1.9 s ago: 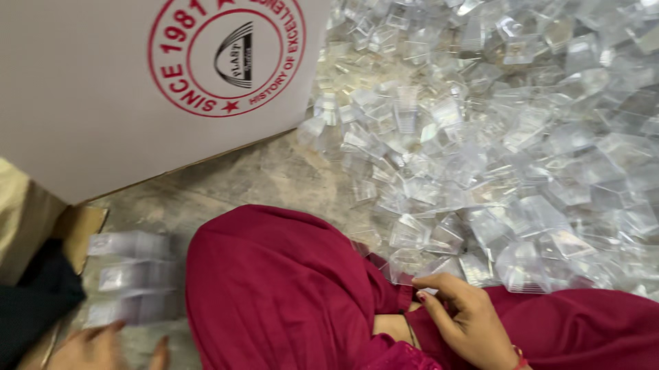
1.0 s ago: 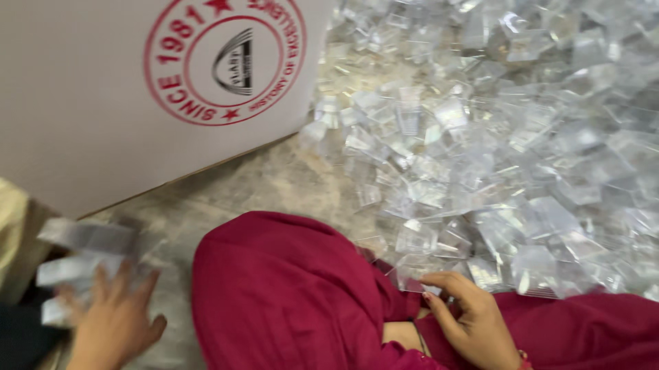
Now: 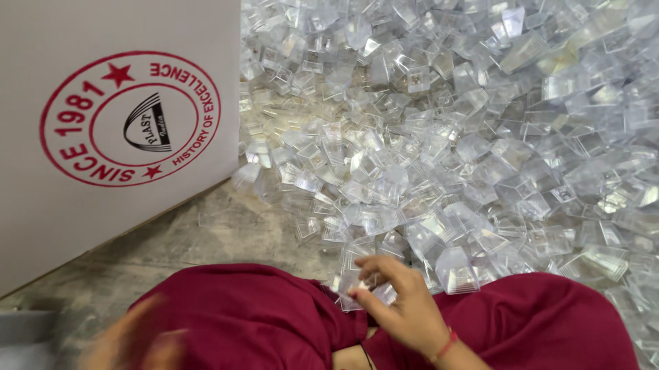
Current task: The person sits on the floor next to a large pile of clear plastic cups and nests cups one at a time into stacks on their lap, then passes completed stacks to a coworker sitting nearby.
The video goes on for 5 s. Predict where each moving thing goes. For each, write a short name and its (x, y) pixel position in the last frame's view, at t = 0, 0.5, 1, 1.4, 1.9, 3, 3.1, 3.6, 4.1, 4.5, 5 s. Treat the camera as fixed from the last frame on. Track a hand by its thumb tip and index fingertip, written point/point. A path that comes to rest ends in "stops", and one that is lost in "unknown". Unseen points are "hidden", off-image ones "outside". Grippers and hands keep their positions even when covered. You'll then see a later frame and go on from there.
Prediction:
stack of nested clear cups: (360, 283) (330, 303) (418, 329) (418, 322) (428, 308) (400, 298) (393, 299) (364, 289) (342, 277) (344, 277) (312, 281)
left hand: (179, 327)/(159, 290) (337, 296)/(331, 271) (426, 316)/(422, 296) (410, 298)/(416, 282) (451, 317)/(437, 282) (417, 318)/(415, 279) (412, 313)/(407, 284) (376, 296)/(374, 272) (359, 283)/(353, 244) (355, 289)/(355, 241) (303, 260)/(313, 242)
right hand: (348, 298)/(357, 274) (395, 258)/(403, 234) (449, 316)/(431, 309) (469, 286)/(471, 280) (474, 297)/(467, 281) (441, 287)/(442, 284) (427, 285)/(428, 283) (399, 282)/(397, 273) (392, 289)/(376, 284) (386, 284)/(376, 278) (456, 276)/(475, 252)

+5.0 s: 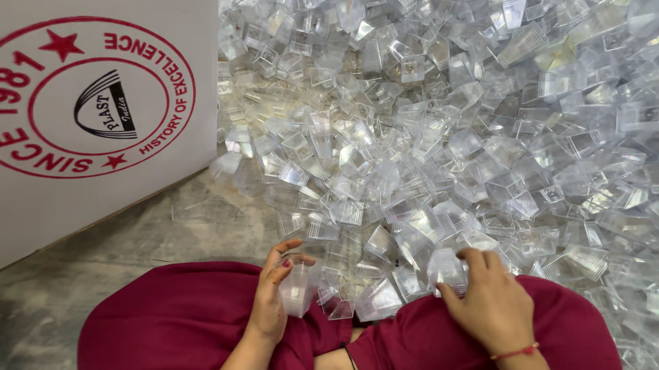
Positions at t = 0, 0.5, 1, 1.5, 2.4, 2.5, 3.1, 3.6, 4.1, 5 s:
stack of nested clear cups: (297, 288) (307, 319) (304, 309) (292, 298) (273, 299) (265, 292) outside (7, 366) outside outside
stack of nested clear cups: hidden hidden hidden hidden (337, 254) (354, 247) (367, 230) (356, 234) (299, 257) (238, 268)
clear plastic cup: (447, 271) (364, 289) (327, 298) (316, 288) hidden hidden hidden hidden hidden hidden
left hand: (287, 266)/(298, 246) (323, 315)/(328, 283) (319, 315)/(317, 283) (310, 310)/(305, 269) (293, 291)/(296, 259) (273, 272)/(286, 247) outside (76, 327)/(74, 329) (120, 268)/(113, 254) (239, 259)/(246, 242)
right hand: (443, 280)/(462, 256) (385, 283)/(379, 268) (332, 322)/(327, 277) (325, 311)/(323, 269) (345, 272)/(348, 236) (365, 255)/(363, 224) (375, 233)/(368, 211) (367, 235)/(364, 212) (317, 266)/(325, 231) (359, 229)/(362, 203)

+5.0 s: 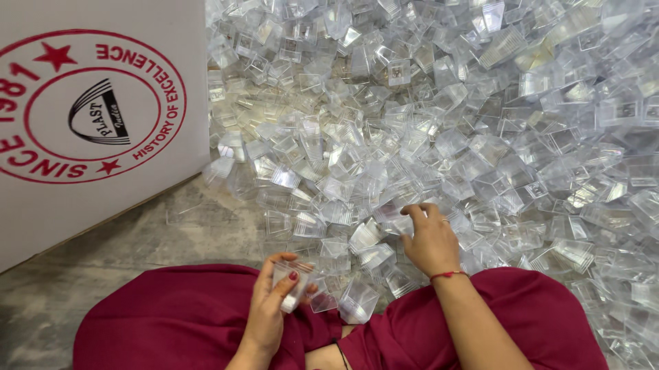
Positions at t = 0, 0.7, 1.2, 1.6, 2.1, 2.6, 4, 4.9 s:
stack of nested clear cups: (290, 284) (303, 300) (331, 287) (318, 292) (316, 290) (306, 295) hidden hidden
left hand: (292, 274)/(295, 256) (310, 302)/(307, 270) (347, 308)/(329, 260) (335, 301)/(319, 261) (336, 300)/(316, 257) (286, 271)/(317, 257) (83, 343)/(73, 331) outside/(42, 362)
right hand: (403, 238)/(405, 212) (416, 243)/(408, 238) (376, 281)/(367, 283) (375, 292)/(368, 291) (402, 259)/(395, 256) (398, 259)/(390, 253) (401, 253)/(397, 250) (397, 257)/(392, 253)

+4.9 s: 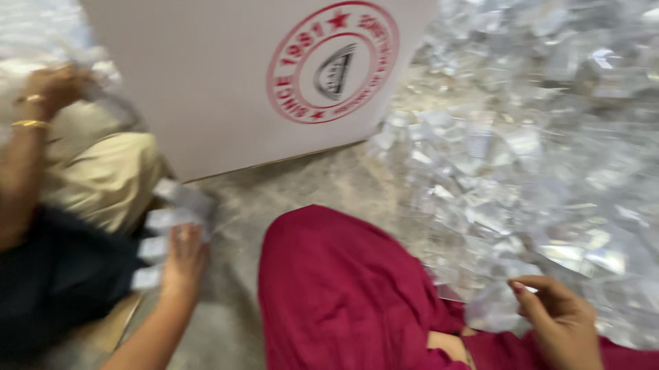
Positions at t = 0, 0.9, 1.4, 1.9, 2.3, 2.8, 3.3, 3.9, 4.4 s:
stack of nested clear cups: hidden (439, 301) (431, 296) (420, 309) (418, 313) (417, 314) (421, 306) (408, 291) (391, 285)
clear plastic cup: hidden hidden hidden hidden hidden (477, 304) (453, 307) (603, 360) outside
left hand: (195, 268)/(205, 239) (419, 289)/(416, 270) (418, 298)/(424, 283) (432, 317)/(432, 279) (435, 315)/(434, 282) (429, 307)/(434, 285) (436, 303)/(439, 270) (396, 252)/(446, 256) (388, 245)/(396, 253)
right hand: (519, 288)/(513, 281) (457, 319)/(448, 312) (466, 326)/(446, 305) (457, 326)/(439, 315) (468, 312)/(452, 309) (496, 300)/(486, 291) (460, 324)/(447, 317) outside/(632, 342) outside

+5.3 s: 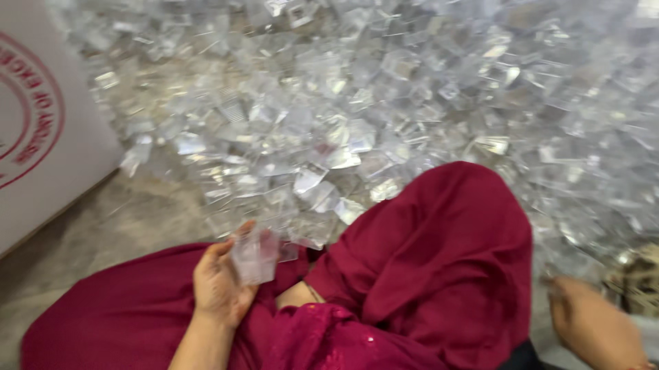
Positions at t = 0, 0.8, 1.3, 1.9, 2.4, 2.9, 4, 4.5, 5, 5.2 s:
stack of nested clear cups: (254, 256) (289, 266) (284, 280) (288, 273) (289, 278) (290, 282) (285, 294) (273, 281) (282, 268) (285, 268)
clear plastic cup: hidden hidden hidden hidden hidden hidden hidden (334, 172) (340, 182) (335, 214)
left hand: (228, 242)/(251, 224) (294, 276)/(285, 245) (303, 290)/(280, 247) (294, 282)/(286, 251) (301, 279)/(290, 250) (299, 281)/(290, 241) (288, 286)/(288, 264) (241, 266)/(267, 240) (252, 262)/(271, 229) (253, 261)/(273, 230)
right hand: (554, 297)/(547, 278) (327, 256)/(310, 258) (312, 283)/(297, 280) (323, 267)/(308, 265) (321, 277)/(302, 277) (326, 261)/(305, 260) (316, 257)/(300, 256) (336, 190)/(342, 156) (351, 178)/(347, 180) (353, 211)/(346, 212)

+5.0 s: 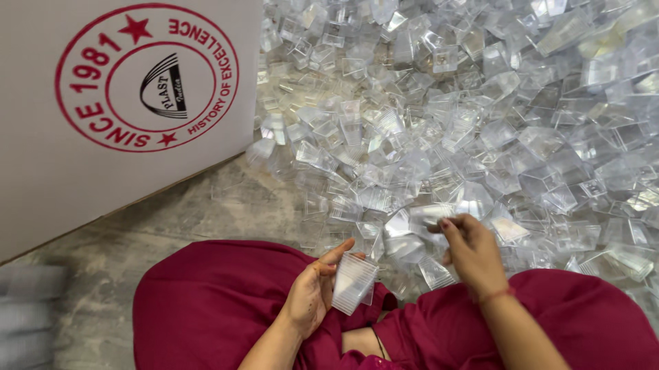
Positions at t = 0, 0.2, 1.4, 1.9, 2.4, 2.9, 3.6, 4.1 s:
stack of nested clear cups: (352, 284) (355, 285) (353, 292) (353, 291) (345, 295) (352, 289) (352, 287) (287, 290)
clear plastic cup: (430, 224) (416, 253) (411, 255) (409, 255) (409, 254) (374, 283) (369, 287) (413, 252)
left hand: (329, 267)/(352, 242) (332, 266)/(354, 244) (335, 272)/(358, 250) (336, 269)/(358, 251) (339, 266)/(355, 255) (366, 295)/(357, 255) (365, 295)/(353, 253) (258, 262)/(296, 246)
right hand: (444, 224)/(438, 225) (437, 258)/(428, 255) (434, 254)/(425, 255) (434, 254)/(425, 255) (431, 254)/(422, 254) (387, 295)/(374, 289) (388, 298)/(371, 293) (440, 254)/(427, 251)

